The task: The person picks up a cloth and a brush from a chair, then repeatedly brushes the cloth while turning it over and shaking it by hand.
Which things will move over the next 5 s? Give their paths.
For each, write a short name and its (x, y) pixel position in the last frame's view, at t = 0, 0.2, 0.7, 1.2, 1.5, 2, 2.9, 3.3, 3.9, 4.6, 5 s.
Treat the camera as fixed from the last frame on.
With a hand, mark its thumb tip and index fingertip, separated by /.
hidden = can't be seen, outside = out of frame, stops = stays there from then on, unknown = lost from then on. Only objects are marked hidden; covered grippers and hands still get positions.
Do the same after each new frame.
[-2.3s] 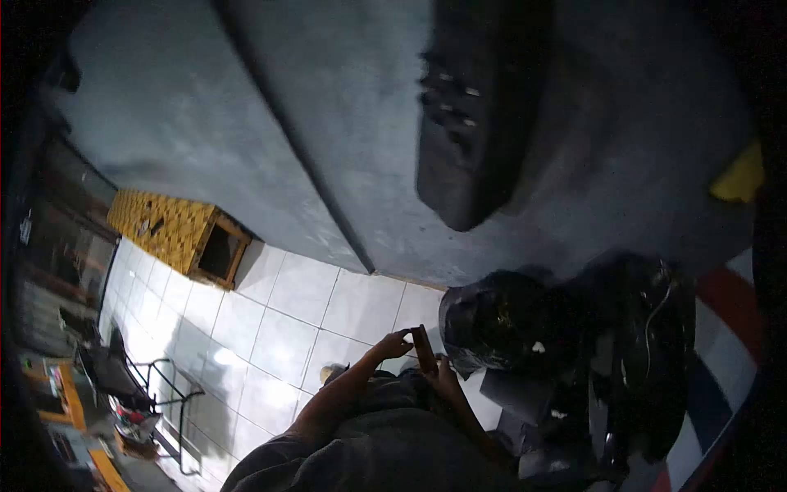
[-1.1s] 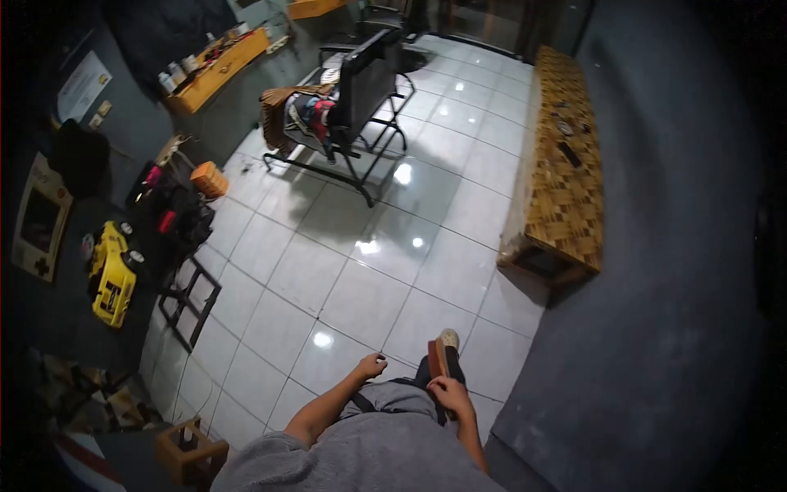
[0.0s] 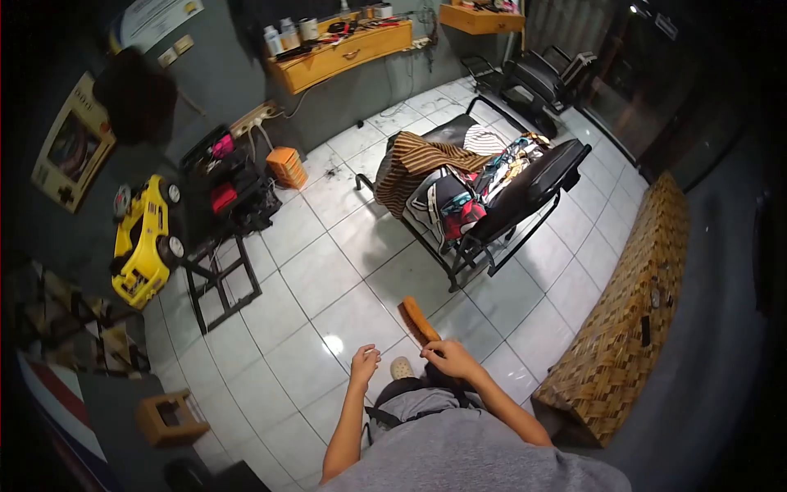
wooden hand brush: (422, 323) (422, 274) (451, 145) (502, 157) (496, 165) (495, 167) (447, 138) (431, 164) (400, 212) (282, 475) outside
brown and gold striped cloth: (412, 166) (412, 166) (412, 166) (439, 165) (434, 186) (466, 170) (433, 173) (416, 187) (362, 247) (291, 407) (294, 444)
left hand: (375, 352)/(375, 346) (367, 321)/(367, 317) (404, 190)/(399, 190) (452, 143)/(453, 138) (464, 167)/(459, 148) (479, 136)/(476, 140) (427, 129)/(420, 133) (383, 166)/(397, 161) (303, 217)/(308, 225) (261, 425)/(296, 431) (257, 472)/(279, 485)
right hand: (425, 353)/(424, 353) (426, 306)/(425, 306) (451, 168)/(450, 169) (490, 166)/(490, 169) (480, 171)/(483, 175) (480, 169)/(473, 176) (432, 167)/(435, 159) (393, 179)/(408, 173) (338, 242)/(339, 237) (257, 441)/(269, 444) (265, 473)/(271, 474)

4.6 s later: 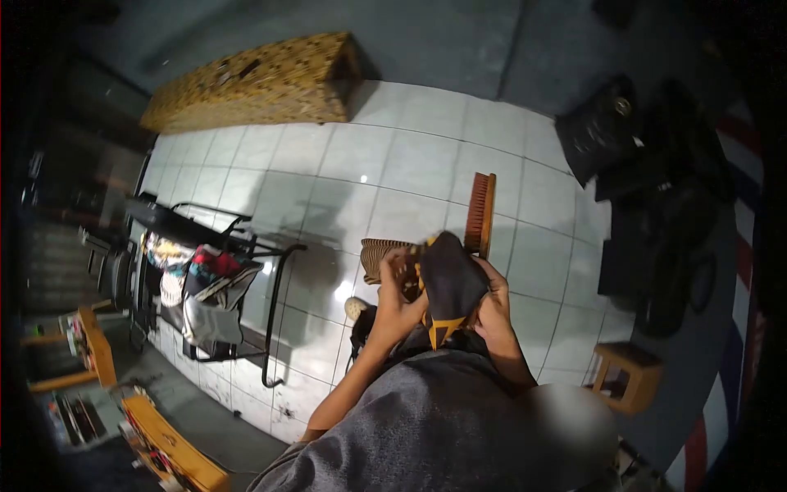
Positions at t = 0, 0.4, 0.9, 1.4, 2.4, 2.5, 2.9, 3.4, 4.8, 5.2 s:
wooden hand brush: (482, 219) (553, 208) (605, 137) (610, 110) (591, 112) (595, 115) (613, 191) (625, 164) (572, 225) (583, 159)
brown and gold striped cloth: (437, 285) (520, 218) (559, 106) (561, 78) (607, 143) (614, 153) (613, 232) (650, 210) (708, 182) (695, 175)
left hand: (436, 287)/(406, 247) (510, 245)/(508, 214) (517, 114)/(523, 111) (528, 90)/(528, 82) (601, 185)/(594, 180) (596, 190)/(593, 193) (572, 263)/(576, 269) (612, 210)/(609, 210) (708, 213)/(699, 207) (675, 188)/(663, 182)
right hand: (469, 277)/(461, 263) (523, 244)/(517, 237) (584, 154)/(580, 146) (590, 133)/(593, 132) (610, 150)/(613, 143) (615, 156)/(617, 148) (633, 231)/(632, 227) (641, 193)/(632, 190) (594, 223)/(592, 226) (609, 178)/(605, 189)

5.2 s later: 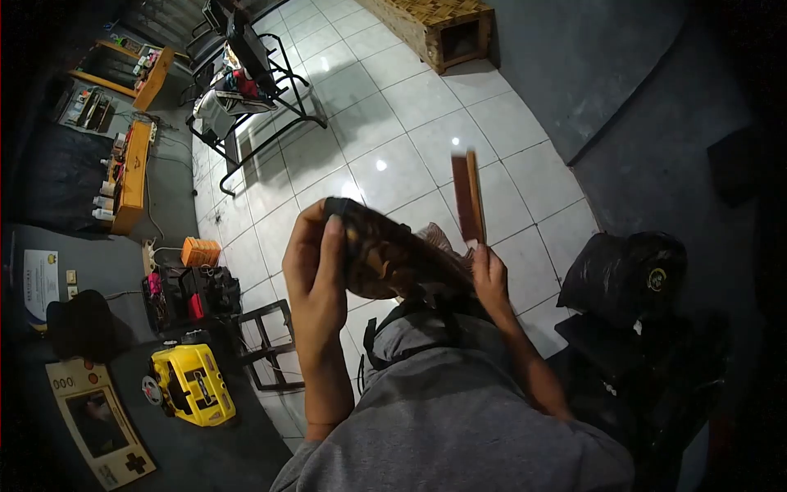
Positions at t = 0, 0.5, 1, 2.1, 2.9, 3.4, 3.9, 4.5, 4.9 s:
wooden hand brush: (470, 203) (489, 263) hidden (490, 287) hidden hidden (459, 241) (469, 211) (479, 178)
brown and gold striped cloth: (391, 258) (329, 234) (388, 202) (335, 263) (266, 279) (354, 286) (331, 286) (294, 299) (387, 242)
left hand: (334, 222)/(342, 205) (254, 230)/(243, 171) (376, 227)/(343, 150) (308, 281)/(293, 190) (247, 311)/(223, 200) (373, 276)/(392, 241) (278, 238)/(301, 231) (230, 251)/(248, 233) (363, 205)/(370, 183)
right hand: (479, 249)/(475, 261) (490, 277)/(496, 279) (423, 260)/(427, 242) (491, 298)/(502, 298) (492, 293)/(503, 299) (447, 255)/(435, 263) (487, 281)/(491, 288) (485, 298)/(502, 308) (461, 250)/(447, 264)

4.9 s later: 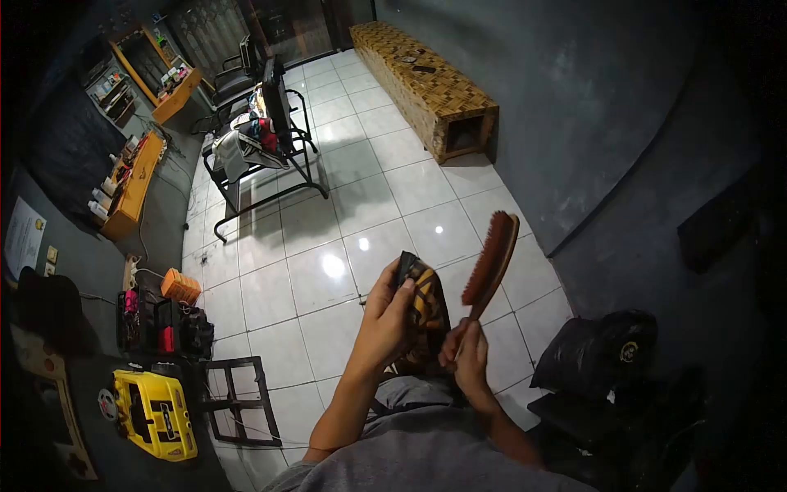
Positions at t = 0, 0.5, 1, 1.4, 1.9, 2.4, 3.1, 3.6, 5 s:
wooden hand brush: (489, 266) (461, 354) (463, 345) (464, 337) (455, 316) (443, 287) (464, 263) (452, 284) (463, 248)
brown and gold striped cloth: (423, 310) (392, 291) (401, 268) (403, 299) (396, 282) (401, 299) (405, 338) (414, 328) (401, 301)
left hand: (410, 278)/(412, 260) (374, 276)/(368, 236) (425, 285)/(410, 232) (372, 282)/(367, 235) (367, 269)/(359, 213) (382, 281)/(377, 240) (401, 378)/(402, 373) (423, 293)/(430, 281) (408, 300)/(379, 252)
right hand: (470, 323)/(456, 335) (464, 373)/(475, 371) (410, 346)/(407, 337) (466, 352)/(470, 360) (421, 348)/(422, 346) (447, 330)/(446, 330) (444, 326)/(443, 322) (453, 338)/(439, 353) (452, 316)/(450, 317)

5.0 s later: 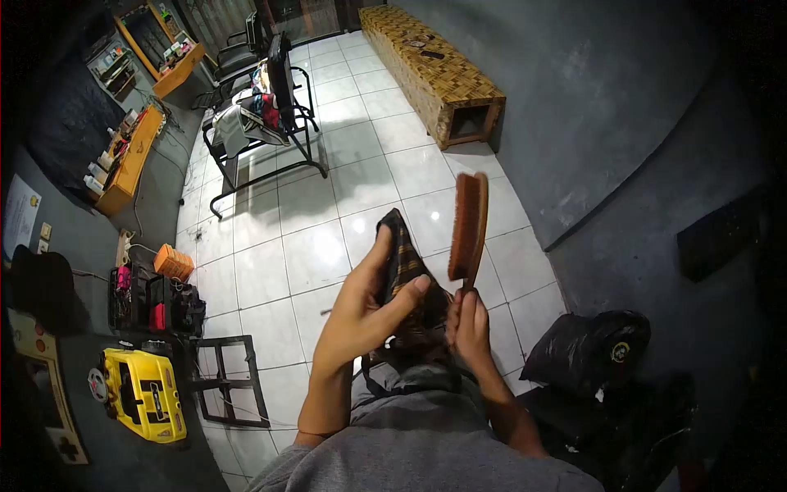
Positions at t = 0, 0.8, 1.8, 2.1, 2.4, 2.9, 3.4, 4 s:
wooden hand brush: (470, 234) (480, 235) (461, 300) (457, 311) (472, 244) (455, 301) hidden hidden
brown and gold striped cloth: (413, 283) (414, 278) (394, 262) (391, 260) (421, 263) (410, 290) (405, 285) (428, 261)
left hand: (422, 282)/(391, 230) (434, 296)/(413, 234) (411, 263)/(380, 203) (396, 274)/(330, 197) (417, 294)/(371, 210) (400, 279)/(330, 210) (398, 274)/(327, 206) (434, 267)/(361, 196)
right hand: (456, 302)/(452, 302) (465, 294)/(449, 295) (425, 344)/(431, 342) (467, 338)/(471, 346) (458, 314)/(448, 324) (467, 324)/(470, 332) (435, 349)/(437, 345) (439, 329)/(437, 316)

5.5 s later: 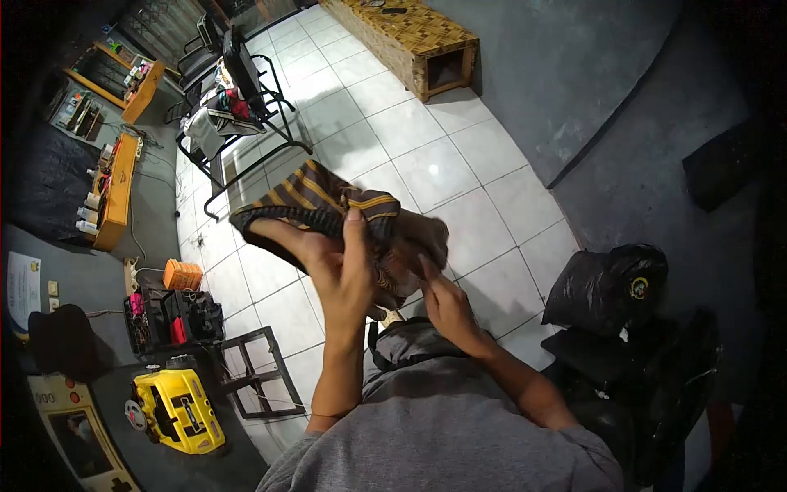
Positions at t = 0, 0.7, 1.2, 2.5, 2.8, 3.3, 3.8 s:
wooden hand brush: (412, 252) (399, 200) (456, 233) (454, 298) (477, 226) hidden hidden
brown and gold striped cloth: (357, 221) (357, 222) (356, 234) (379, 245) (397, 256) (393, 247) (439, 228)
left hand: (352, 217)/(266, 212) (364, 233)/(268, 226) (345, 251)/(257, 228) (335, 236)/(241, 189) (347, 227)/(284, 183) (372, 248)/(318, 180) (444, 268)/(391, 164)
right hand: (435, 282)/(433, 254) (419, 288)/(430, 249) (470, 266)/(460, 270) (466, 315)/(462, 303) (493, 264)/(488, 264) (468, 320)/(468, 313) (400, 287)/(396, 268)

